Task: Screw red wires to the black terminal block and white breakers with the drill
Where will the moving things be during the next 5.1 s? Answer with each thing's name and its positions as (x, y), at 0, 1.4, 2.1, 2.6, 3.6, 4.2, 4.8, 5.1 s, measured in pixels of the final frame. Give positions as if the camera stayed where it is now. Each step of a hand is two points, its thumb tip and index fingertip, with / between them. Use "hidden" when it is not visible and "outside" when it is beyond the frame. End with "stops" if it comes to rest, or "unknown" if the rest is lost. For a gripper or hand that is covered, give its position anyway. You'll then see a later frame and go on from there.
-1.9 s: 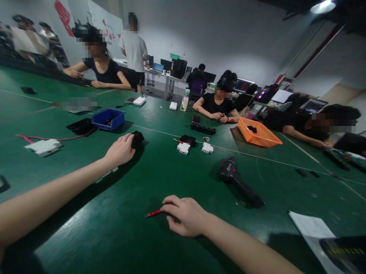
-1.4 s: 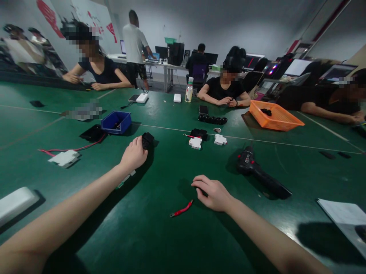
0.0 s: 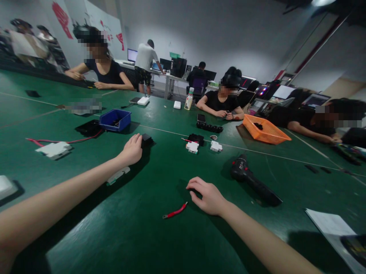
short red wire: (189, 141) (189, 141) (189, 141) (189, 141) (189, 141) (189, 142) (199, 159) (205, 192)
white breaker with orange switch: (193, 147) (193, 147) (193, 147) (193, 147) (190, 172) (191, 181) stops
black terminal block: (146, 141) (146, 140) (146, 143) (147, 145) (144, 148) hidden hidden hidden
left hand: (140, 149)/(142, 136) (137, 149)/(144, 136) (142, 151)/(146, 136) (144, 152)/(149, 139) (149, 148)/(144, 143) (147, 149)/(144, 149) stops
right hand: (192, 194)/(187, 190) (192, 194)/(187, 190) (192, 194)/(187, 190) (191, 181)/(186, 178) (186, 184)/(185, 176) (191, 146)/(191, 144) (201, 162)/(203, 164) (205, 196)/(206, 197)

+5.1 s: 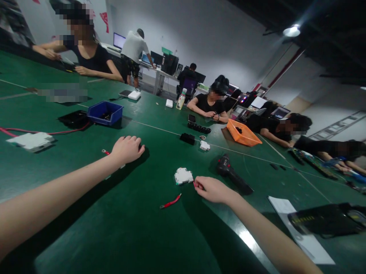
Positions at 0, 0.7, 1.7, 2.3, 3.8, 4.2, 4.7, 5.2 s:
black terminal block: hidden hidden (136, 149) (135, 154) (133, 152) (165, 144) (187, 137) (185, 136)
black terminal block: (188, 139) (186, 137) (198, 165) stops
white breaker with red wires: (116, 169) (116, 169) (116, 169) (116, 169) (123, 170) (162, 156) (188, 144) (191, 145)
left hand: (146, 146)/(139, 146) (145, 145)/(139, 145) (149, 149)/(139, 148) (147, 148)/(141, 143) (124, 160)/(132, 146) (164, 149)/(167, 140) (187, 138)/(188, 133) (137, 137)/(138, 132)
right hand: (197, 188)/(198, 189) (185, 139)/(186, 133) (200, 169)/(201, 162) (203, 168)/(202, 161) stops

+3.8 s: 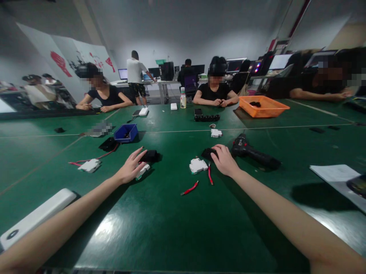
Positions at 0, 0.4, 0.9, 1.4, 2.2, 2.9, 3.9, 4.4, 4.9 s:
short red wire: (191, 189) (191, 189) (191, 189) (191, 189) (191, 189) (191, 189) (175, 165) (169, 162) (172, 164)
white breaker with orange switch: (198, 165) (198, 165) (198, 165) (198, 165) (198, 165) (198, 165) (198, 166) (193, 178) (193, 174)
black terminal block: (151, 156) (176, 143) (196, 130) stops
white breaker with red wires: (142, 170) (172, 153) (194, 136) (195, 136) (191, 136) stops
left hand: (144, 164)/(147, 151) (174, 147)/(175, 139) (194, 132)/(195, 127) (151, 144)/(151, 140) (182, 133)/(183, 131) (186, 194)/(192, 177) (172, 164)/(172, 165) (171, 167)/(172, 166) (171, 167)/(176, 165)
right hand: (213, 153)/(211, 149) (212, 153)/(210, 149) (213, 153)/(212, 149) (213, 153)/(211, 149) (213, 154)/(211, 149) (213, 154)/(213, 147) (201, 169)/(198, 160) (198, 182)/(192, 171) (200, 172)/(193, 167)

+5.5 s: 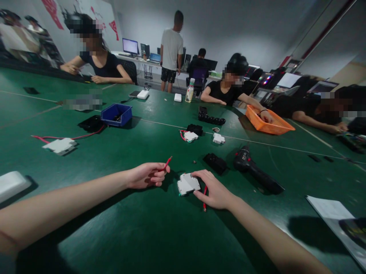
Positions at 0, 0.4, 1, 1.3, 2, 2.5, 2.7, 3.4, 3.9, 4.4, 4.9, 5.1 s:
short red wire: (166, 166) (164, 170) (171, 177) (172, 181) (173, 182) (174, 183) (174, 183) hidden hidden hidden hidden hidden
white breaker with orange switch: (188, 183) (188, 183) (190, 181) (191, 179) (190, 181) (190, 181) (190, 181) (185, 185) (185, 186) (173, 167) (173, 163) (172, 162)
black cordless drill: (253, 167) (253, 167) (253, 167) (253, 167) (253, 167) (253, 167) (253, 167) (253, 167) (253, 167) (251, 165) (255, 146) (246, 163)
left hand: (167, 166)/(168, 171) (169, 166)/(164, 178) (171, 179)/(173, 182) (169, 183)/(172, 182) (170, 186)/(172, 183) (170, 187)/(172, 184) (170, 186)/(172, 185) (170, 187)/(172, 184) (174, 189)/(173, 185) (163, 168)/(165, 164) stops
right hand: (195, 192)/(191, 176) (194, 188)/(191, 175) (193, 190)/(195, 176) (196, 185)/(195, 172) (194, 188)/(191, 177) (194, 188)/(191, 177) (194, 188)/(190, 177) (190, 191)/(187, 183) (242, 166)/(246, 153) (243, 169)/(248, 166) (247, 149)/(242, 147) (242, 165)/(224, 163)

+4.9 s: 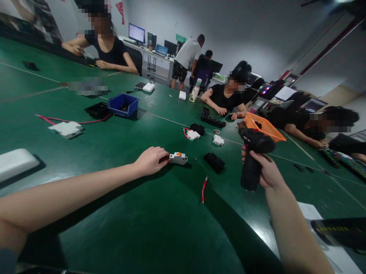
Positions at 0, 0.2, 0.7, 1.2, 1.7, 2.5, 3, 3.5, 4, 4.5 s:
white breaker with orange switch: (178, 158) (177, 157) (176, 155) (177, 156) (177, 156) (182, 169) stops
black cordless drill: (254, 151) (247, 164) (226, 195) (223, 194) (222, 193) (242, 160) (244, 170) (245, 171) (248, 176) (248, 176)
left hand: (169, 160)/(169, 158) (169, 159)/(168, 157) (168, 157)/(166, 155) (169, 158)/(167, 156) (169, 158)/(167, 157) (172, 171)/(172, 168) (173, 170)/(177, 163) stops
right hand: (247, 152)/(243, 150) (246, 165)/(229, 162) (214, 198)/(203, 196) (208, 196)/(201, 195) (207, 195)/(199, 194) (242, 166)/(243, 157) (240, 176)/(243, 171) (243, 176)/(244, 173) (212, 189)/(205, 180) (212, 186)/(210, 185)

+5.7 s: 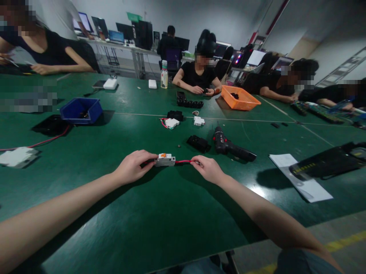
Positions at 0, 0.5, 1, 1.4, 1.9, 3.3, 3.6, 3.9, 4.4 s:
black cordless drill: (229, 146) (229, 146) (229, 146) (227, 145) (226, 145) (231, 180) (232, 180) (231, 180) (228, 180)
right hand: (192, 163)/(191, 163) (191, 164)/(190, 164) (190, 166)/(190, 166) (224, 148)/(223, 136) (220, 150)/(221, 136) (218, 184)/(217, 193) (218, 184)/(217, 192) (217, 184)/(216, 192) (215, 183)/(215, 192)

